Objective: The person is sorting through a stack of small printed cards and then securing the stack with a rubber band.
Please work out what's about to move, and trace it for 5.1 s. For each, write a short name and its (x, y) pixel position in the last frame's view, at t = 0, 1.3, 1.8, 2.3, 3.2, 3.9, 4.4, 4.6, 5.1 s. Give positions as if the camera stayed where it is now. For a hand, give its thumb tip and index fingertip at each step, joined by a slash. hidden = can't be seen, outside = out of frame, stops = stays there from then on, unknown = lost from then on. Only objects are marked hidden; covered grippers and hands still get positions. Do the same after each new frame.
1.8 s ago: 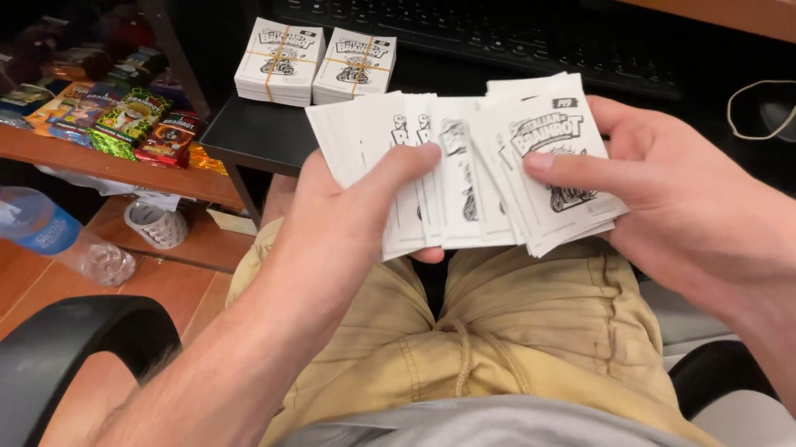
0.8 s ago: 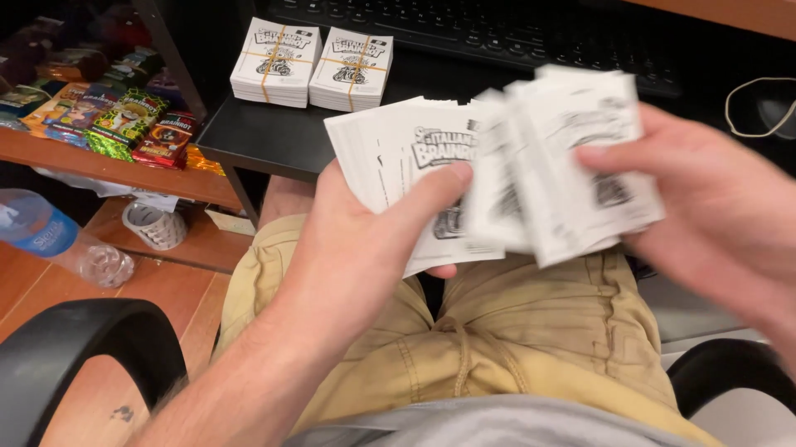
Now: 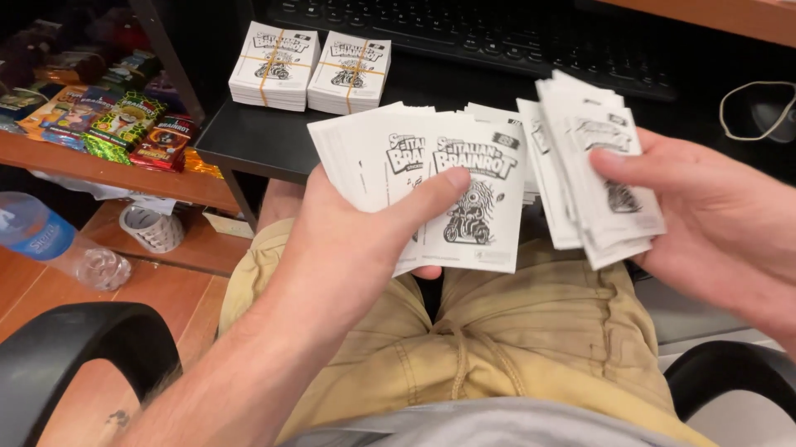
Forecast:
fanned stack of white printed cards: (420, 184) (381, 172) (392, 174) (394, 179) (387, 178) (402, 183) (431, 194) (429, 198) (415, 190)
uneven stack of white printed cards topped by number 149: (595, 168) (577, 108) (558, 168) (548, 197) (572, 113) (549, 180) (586, 181) (680, 148) (566, 209)
left hand: (463, 178)/(453, 166) (431, 167)/(419, 145) (451, 173)/(439, 149) (458, 178)/(451, 166) (420, 175)/(420, 162) (460, 183)/(455, 164) (475, 187)/(478, 189) (470, 199)/(472, 181) (465, 182)/(460, 173)
right hand: (596, 163)/(537, 135) (571, 105)/(564, 73) (548, 178)/(524, 128) (533, 199)/(501, 155) (559, 122)/(553, 88) (539, 181)/(492, 147) (580, 181)/(533, 146) (674, 143)/(657, 115) (569, 127)/(537, 85)

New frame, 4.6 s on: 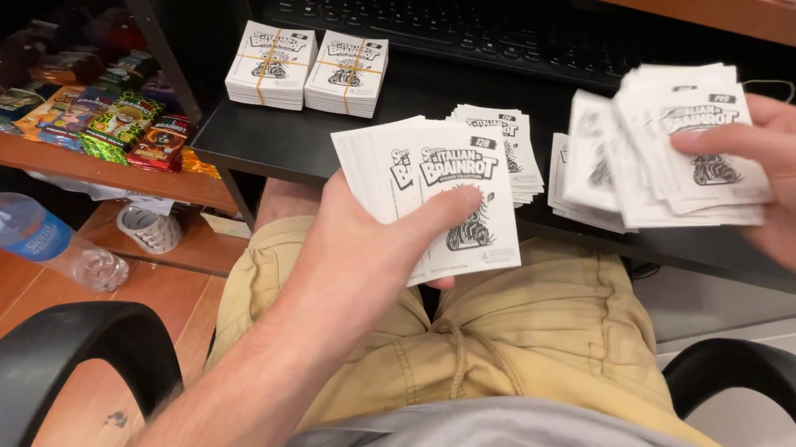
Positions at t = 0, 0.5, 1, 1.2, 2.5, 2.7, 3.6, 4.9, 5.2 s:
fanned stack of white printed cards: (432, 196) (418, 188) (416, 183) (409, 181) (402, 177) (408, 175) (398, 182) (440, 191) (417, 186)
uneven stack of white printed cards topped by number 149: (684, 147) (570, 207) (578, 179) (562, 198) (569, 123) (587, 111) (562, 111) (676, 130) (571, 190)
left hand: (473, 196)/(475, 179) (468, 179)/(463, 171) (468, 169)/(458, 166) (450, 161)/(449, 168) (422, 162)/(420, 156) (433, 167)/(422, 153) (434, 171)/(435, 165) (463, 182)/(463, 170) (458, 169)/(468, 164)
right hand: (678, 141)/(661, 113) (573, 124)/(540, 82) (557, 134)/(522, 94) (548, 149)/(511, 107) (547, 136)/(546, 102) (582, 115)/(555, 81) (547, 129)/(544, 90) (681, 127)/(648, 99) (560, 138)/(524, 101)

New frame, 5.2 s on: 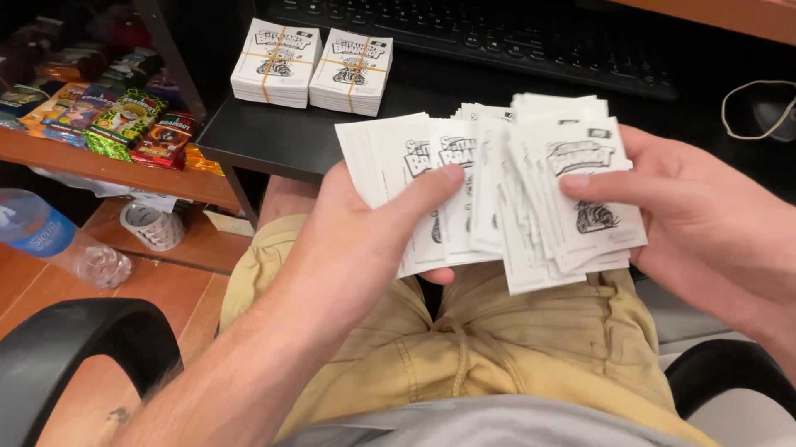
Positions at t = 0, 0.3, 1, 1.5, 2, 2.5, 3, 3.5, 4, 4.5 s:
fanned stack of white printed cards: (419, 189) (416, 185) (406, 180) (401, 175) (397, 178) (403, 174) (399, 176) (398, 169) (410, 167) (410, 174)
uneven stack of white printed cards topped by number 149: (572, 194) (573, 187) (552, 167) (579, 119) (539, 193) (580, 157) (570, 131) (554, 175) (590, 172) (554, 200)
left hand: (460, 173)/(470, 167) (455, 171)/(454, 164) (457, 169)/(459, 167) (439, 168)/(435, 156) (439, 166)/(435, 155) (454, 168)/(431, 155) (415, 163)/(408, 160) (451, 161)/(434, 146) (444, 150)/(433, 146) (470, 177)/(459, 157)
right hand: (561, 142)/(525, 105) (554, 169)/(513, 129) (548, 171)/(504, 136) (584, 114)/(554, 83) (532, 186)/(487, 150) (580, 145)/(518, 115) (559, 139)/(553, 103) (546, 167)/(512, 138) (595, 164)/(528, 124) (559, 190)/(517, 152)

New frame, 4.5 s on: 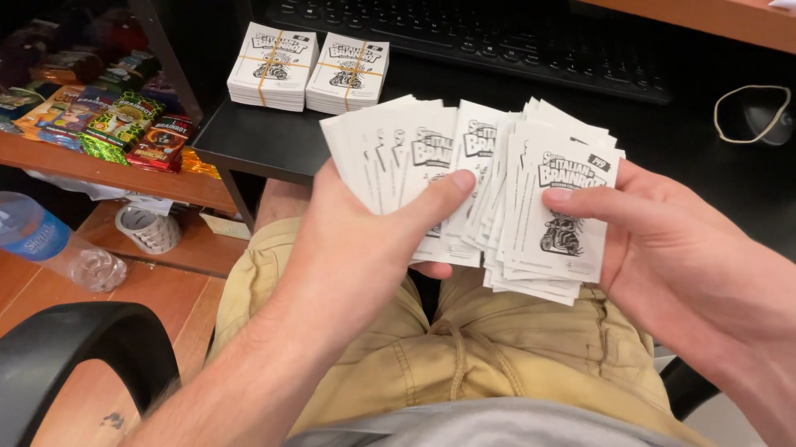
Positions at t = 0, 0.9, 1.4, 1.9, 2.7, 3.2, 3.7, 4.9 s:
fanned stack of white printed cards: (408, 176) (413, 183) (403, 179) (395, 171) (400, 167) (392, 170) (398, 175) (416, 181)
uneven stack of white printed cards topped by number 149: (551, 202) (570, 189) (605, 121) (550, 183) (580, 140) (528, 209) (546, 216) (604, 335)
left hand: (468, 180)/(457, 159) (451, 165)/(464, 155) (439, 174)/(437, 156) (436, 153)/(440, 153) (407, 148)/(408, 144) (455, 160)/(444, 160) (455, 160)/(439, 155) (429, 161)/(417, 160)
right hand: (557, 192)/(515, 155) (633, 141)/(598, 104) (598, 113)/(576, 86) (545, 174)/(504, 143) (561, 143)/(555, 108) (513, 195)/(464, 167) (594, 173)/(536, 148) (612, 319)/(556, 279)

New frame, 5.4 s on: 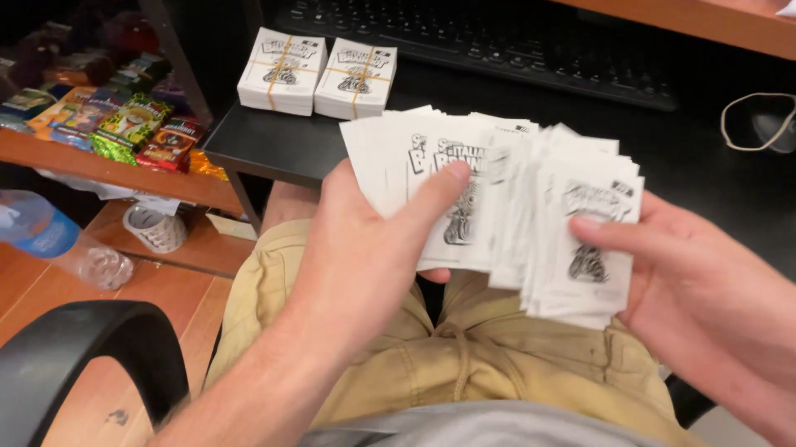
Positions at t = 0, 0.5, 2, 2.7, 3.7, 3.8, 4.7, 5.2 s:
fanned stack of white printed cards: (423, 186) (400, 180) (404, 177) (427, 185) (413, 175) (419, 178) (401, 164) (412, 170)
uneven stack of white printed cards topped by number 149: (572, 226) (627, 139) (581, 151) (587, 175) (562, 188) (598, 158) (544, 204) (559, 194)
left hand: (462, 168)/(462, 175) (449, 165)/(434, 171) (414, 157)/(426, 159) (464, 167)/(472, 174) (452, 157)/(441, 155) (449, 159)/(432, 161) (465, 150)/(445, 153) (480, 156)/(451, 170)
right hand: (486, 202)/(444, 159) (648, 129)/(581, 97) (567, 158)/(561, 122) (593, 134)/(557, 100) (564, 185)/(522, 152) (603, 155)/(561, 121) (472, 127)/(421, 90) (587, 138)/(523, 109)

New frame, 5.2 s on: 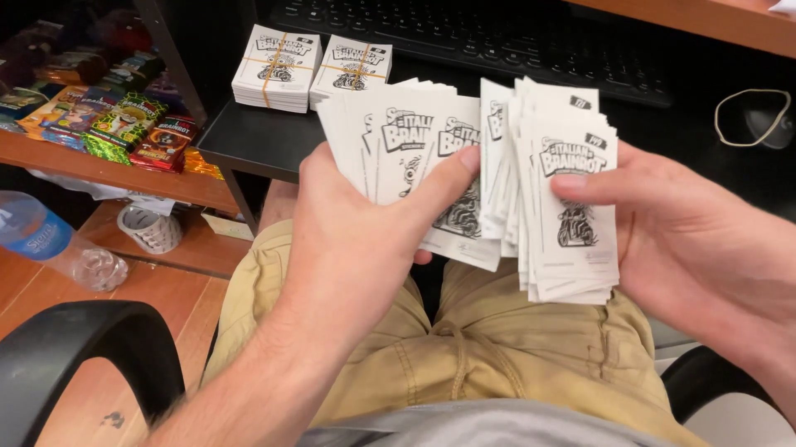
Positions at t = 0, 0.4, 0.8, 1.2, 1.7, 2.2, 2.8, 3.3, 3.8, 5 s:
uneven stack of white printed cards topped by number 149: (556, 191) (550, 166) (578, 131) (581, 163) (690, 154) (553, 219) (543, 206) (589, 138) (583, 130) (609, 122)
left hand: (477, 154)/(447, 168) (468, 163)/(469, 169) (455, 160)/(444, 173) (440, 147)/(443, 163) (452, 159)/(446, 164) (440, 150)/(453, 174) (449, 150)/(432, 163) (439, 151)/(431, 156) (432, 149)/(418, 149) (434, 150)/(415, 164)
right hand: (584, 135)/(519, 106) (610, 117)/(555, 91) (561, 135)/(557, 105) (582, 116)/(538, 94) (678, 149)/(677, 121) (579, 148)/(530, 93) (548, 168)/(502, 128) (604, 129)/(561, 91) (586, 120)/(540, 83) (613, 114)/(572, 83)

